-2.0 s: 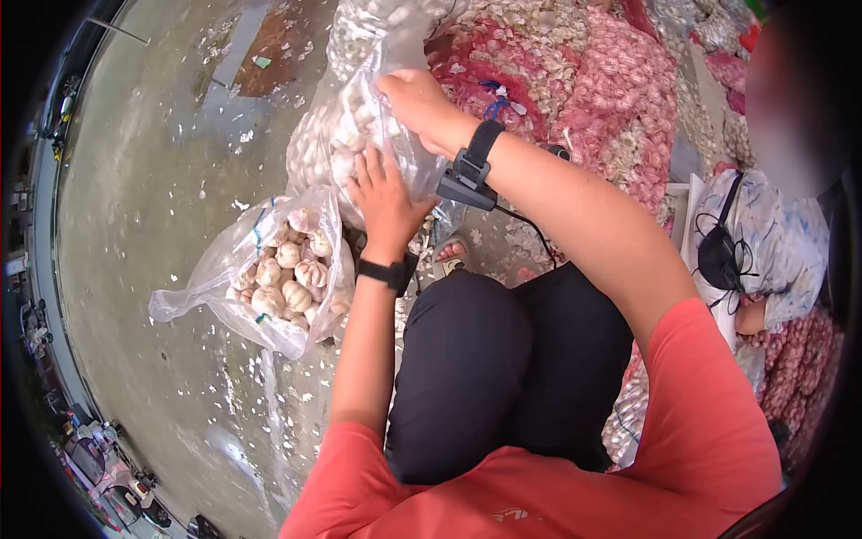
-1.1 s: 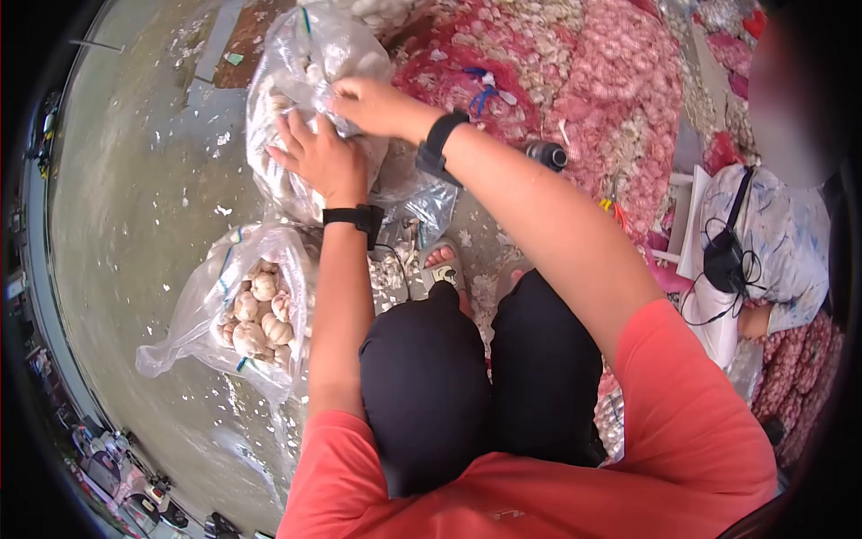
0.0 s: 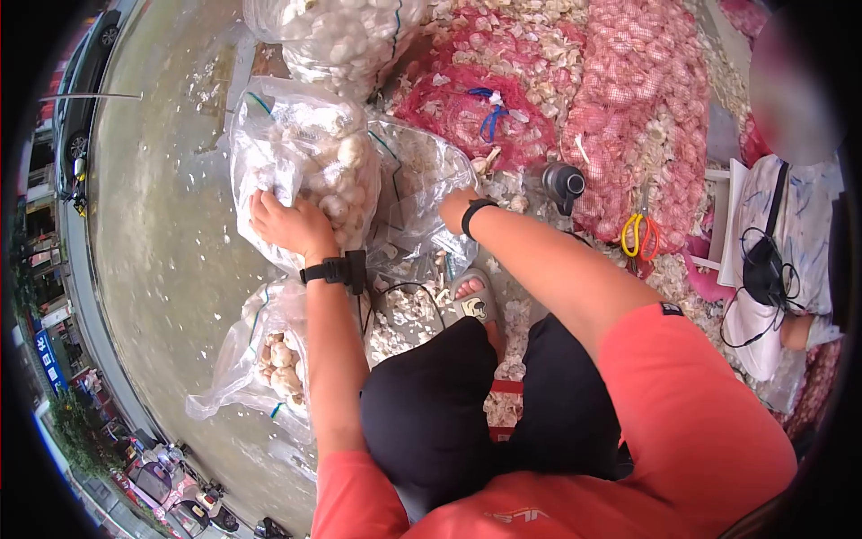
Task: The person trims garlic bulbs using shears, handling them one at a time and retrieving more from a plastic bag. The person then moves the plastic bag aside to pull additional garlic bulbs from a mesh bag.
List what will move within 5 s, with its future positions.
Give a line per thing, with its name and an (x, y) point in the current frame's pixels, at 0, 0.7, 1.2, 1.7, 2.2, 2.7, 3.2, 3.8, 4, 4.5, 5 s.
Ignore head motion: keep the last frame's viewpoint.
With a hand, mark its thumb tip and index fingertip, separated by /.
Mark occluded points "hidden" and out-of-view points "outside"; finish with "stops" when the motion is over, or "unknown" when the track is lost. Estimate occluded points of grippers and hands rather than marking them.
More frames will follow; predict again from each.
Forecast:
clear plastic bag of white garlic: (307, 168) (348, 194) (350, 187) (358, 185) (364, 188) (351, 218) (407, 192) stops
left hand: (290, 200)/(268, 188) (401, 198)/(386, 182) (424, 182)/(408, 171) (435, 179)/(422, 166) (420, 218)/(418, 214) (419, 275)/(414, 257) (410, 360)/(409, 344) (415, 376)/(416, 361) (418, 377)/(421, 363) (401, 341)/(402, 329) (628, 233)/(630, 207)
right hand: (455, 222)/(451, 215) (411, 166)/(409, 169) (428, 172)/(420, 151) (440, 179)/(434, 166) (440, 180)/(440, 175) (447, 210)/(428, 170) (738, 311)/(767, 239) (728, 363)/(748, 330) (707, 353)/(721, 324) (643, 304)/(648, 287) (644, 244)/(646, 234)

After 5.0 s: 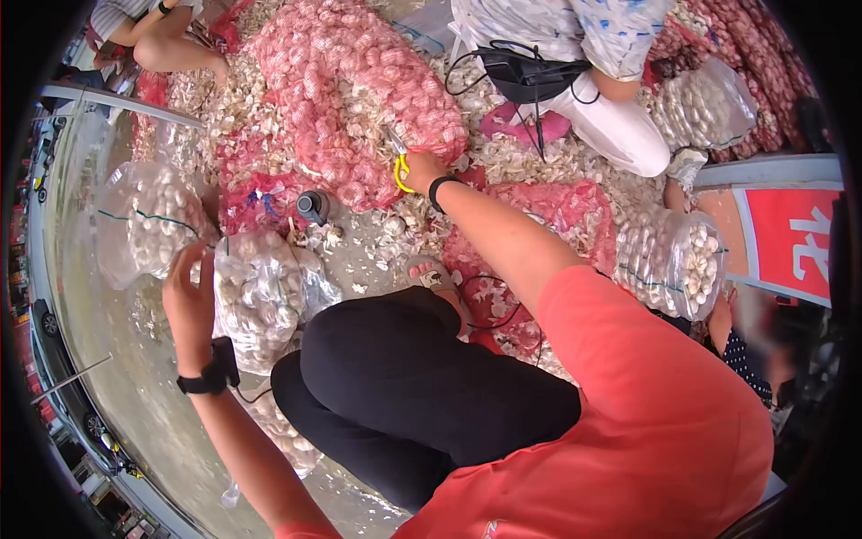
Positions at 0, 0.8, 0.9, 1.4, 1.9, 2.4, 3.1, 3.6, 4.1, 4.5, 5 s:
yellow and orange handled shears: (403, 159) (420, 154) (405, 130) (373, 92) (362, 84) (397, 107) (419, 163) (400, 189) (401, 198) (426, 199) (403, 168)
white garlic bulb: hidden hidden hidden hidden hidden hidden (332, 160) (356, 163) (366, 175) (359, 182) (379, 192)
left hand: (205, 257)/(201, 245) (284, 202)/(284, 197) (282, 199)/(283, 193) (273, 200)/(274, 192) (272, 205)/(273, 197) (307, 185)/(304, 173) (316, 157)/(333, 153) (337, 154)/(352, 155) (352, 161)/(366, 164) (351, 171)/(366, 165) (370, 174)/(384, 168)
right hand: (408, 174)/(409, 165) (410, 163)/(419, 149) (395, 142)/(403, 127) (372, 104)/(369, 77) (367, 91)/(361, 70) (373, 122)/(385, 106) (395, 184)/(415, 146) (385, 211)/(398, 174) (390, 214)/(400, 198) (412, 215)/(425, 211) (384, 189)/(396, 153)

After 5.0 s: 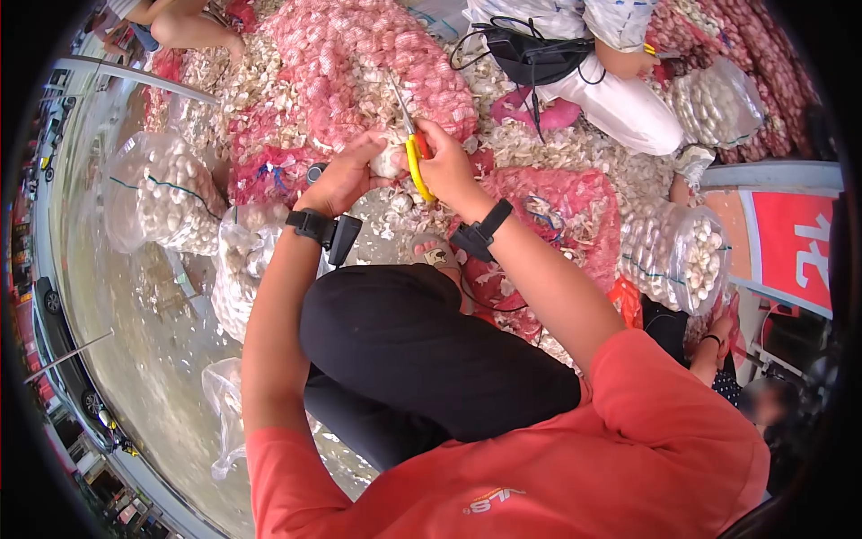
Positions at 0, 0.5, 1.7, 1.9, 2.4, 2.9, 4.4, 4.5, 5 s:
yellow and orange handled shears: (412, 139) (418, 138) (412, 178) (416, 178) (413, 170) (425, 176) (484, 162) (478, 165) (471, 164)
white garlic bulb: (388, 159) (359, 153) (360, 149) (362, 147) (345, 170) (330, 161) hidden hidden hidden
left hand: (380, 141)/(394, 137) (356, 135)/(370, 137) (342, 128)/(365, 128) (345, 130)/(363, 133) (345, 133)/(355, 153) (333, 145)/(332, 148) (198, 444)/(193, 436) (174, 433)/(167, 424) (296, 147)/(299, 140)
right hand: (393, 156)/(406, 124) (404, 152)/(415, 130) (401, 197)/(413, 157) (408, 190)/(417, 162) (397, 181)/(412, 158) (409, 189)/(423, 165) (474, 172)/(479, 141) (476, 176)/(475, 147) (464, 180)/(467, 152)

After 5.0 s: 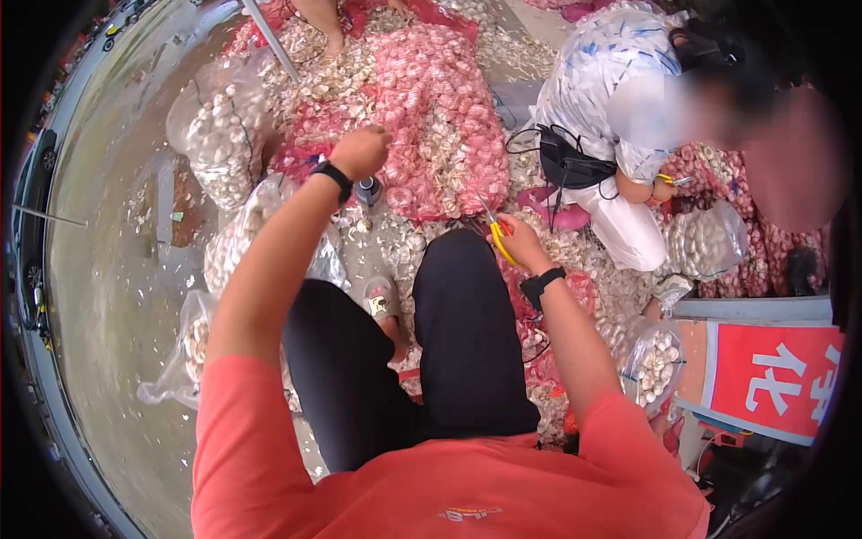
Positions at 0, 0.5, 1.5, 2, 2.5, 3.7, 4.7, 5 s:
yellow and orange handled shears: (496, 226) (498, 217) (499, 194) (446, 102) (448, 107) (446, 129) (442, 132) (464, 102)
white garlic bulb: hidden hidden (423, 151) (407, 100) (388, 73) (409, 107) (412, 112) (436, 110)
left hand: (384, 149)/(386, 145) (446, 134)/(451, 127) (432, 140)/(429, 134) (412, 106)/(401, 92) (365, 62)/(388, 71) (389, 85)/(420, 100) (396, 92)/(421, 102) (425, 91)/(441, 93)
right hand: (487, 236)/(496, 217) (493, 222)/(498, 209) (494, 197)/(501, 183) (442, 109)/(453, 87) (437, 120)/(450, 96) (446, 143)/(454, 120) (439, 135)/(448, 130) (452, 107)/(466, 99)

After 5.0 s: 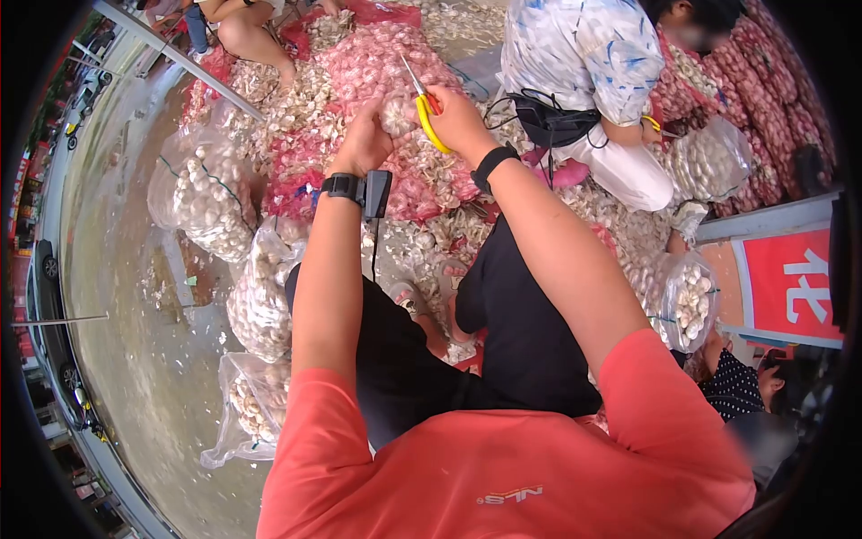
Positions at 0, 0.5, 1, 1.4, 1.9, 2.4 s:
yellow and orange handled shears: (423, 98) (413, 101) (431, 99) (412, 103) (421, 113) (420, 70)
white garlic bulb: (399, 115) (402, 118) (420, 126) (412, 129) (379, 97) (327, 42)
left hand: (380, 99)/(398, 96) (390, 97)/(407, 97) (413, 108)/(428, 112) (410, 108)/(430, 110) (368, 95)/(370, 80) (334, 43)/(314, 27)
right hand: (412, 107)/(425, 93) (412, 121)/(407, 96) (430, 117)/(427, 94) (415, 121)/(416, 87) (421, 127)/(424, 103) (419, 79)/(423, 51)

